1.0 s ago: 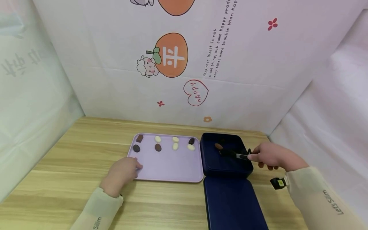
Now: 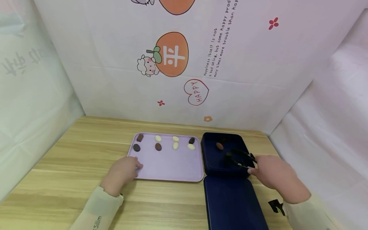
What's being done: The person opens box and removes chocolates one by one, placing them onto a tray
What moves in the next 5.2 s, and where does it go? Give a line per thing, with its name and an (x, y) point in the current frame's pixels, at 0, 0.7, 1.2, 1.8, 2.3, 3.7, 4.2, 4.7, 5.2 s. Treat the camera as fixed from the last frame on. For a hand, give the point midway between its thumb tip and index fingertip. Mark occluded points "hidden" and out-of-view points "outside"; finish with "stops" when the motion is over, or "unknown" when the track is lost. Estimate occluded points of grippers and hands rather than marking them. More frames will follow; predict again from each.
black kitchen tongs: (241, 160) (242, 159) (234, 149) (188, 153) (161, 159) (155, 159) (178, 147) (228, 146) (230, 152)
dark oval chocolate: (228, 154) (229, 151) (218, 139) (173, 145) (148, 152) (136, 155) stops
right hand: (255, 168) (255, 167) (247, 159) (201, 160) (175, 167) (167, 165) (192, 154) (239, 154) (243, 162)

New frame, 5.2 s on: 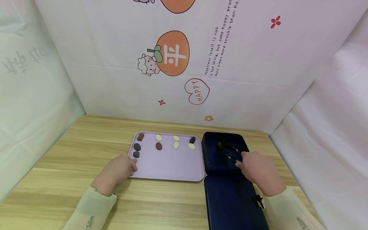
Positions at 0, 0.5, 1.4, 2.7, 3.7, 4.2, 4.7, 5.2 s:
black kitchen tongs: (231, 152) (228, 157) (236, 156) (233, 158) (237, 153) (221, 148) (189, 158) (175, 162)
brown oval chocolate: (220, 145) (212, 148) (223, 147) (218, 149) (224, 142) (206, 136) (174, 148) (161, 154)
right hand: (244, 162) (241, 163) (250, 166) (247, 166) (249, 163) (233, 159) (202, 167) (189, 173)

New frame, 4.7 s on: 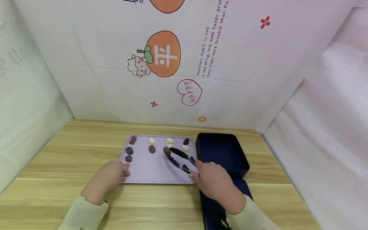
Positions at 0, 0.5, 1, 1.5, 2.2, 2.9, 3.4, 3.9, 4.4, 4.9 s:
black kitchen tongs: (183, 160) (168, 165) (166, 164) (167, 163) (224, 144) (230, 145) (232, 150) (230, 150) (232, 150) (224, 144)
brown oval chocolate: (167, 150) (154, 157) stops
dark triangular chocolate: (219, 140) (219, 140) (219, 140) (219, 140) (219, 140) (219, 140) (219, 144) (219, 145) (221, 144) (211, 136)
right hand: (196, 169) (183, 175) (181, 173) (183, 171) (237, 153) (240, 153) (245, 158) (240, 157) (242, 157) (236, 155)

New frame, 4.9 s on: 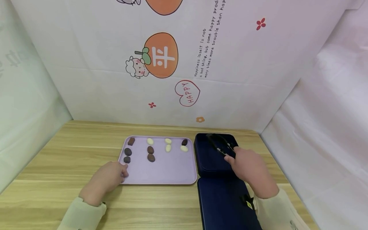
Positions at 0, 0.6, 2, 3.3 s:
black kitchen tongs: (221, 144) (203, 151) (180, 163) (225, 146)
dark triangular chocolate: (209, 136) (189, 142) (168, 157) (168, 157)
right hand: (234, 155) (218, 161) (194, 174) (236, 155)

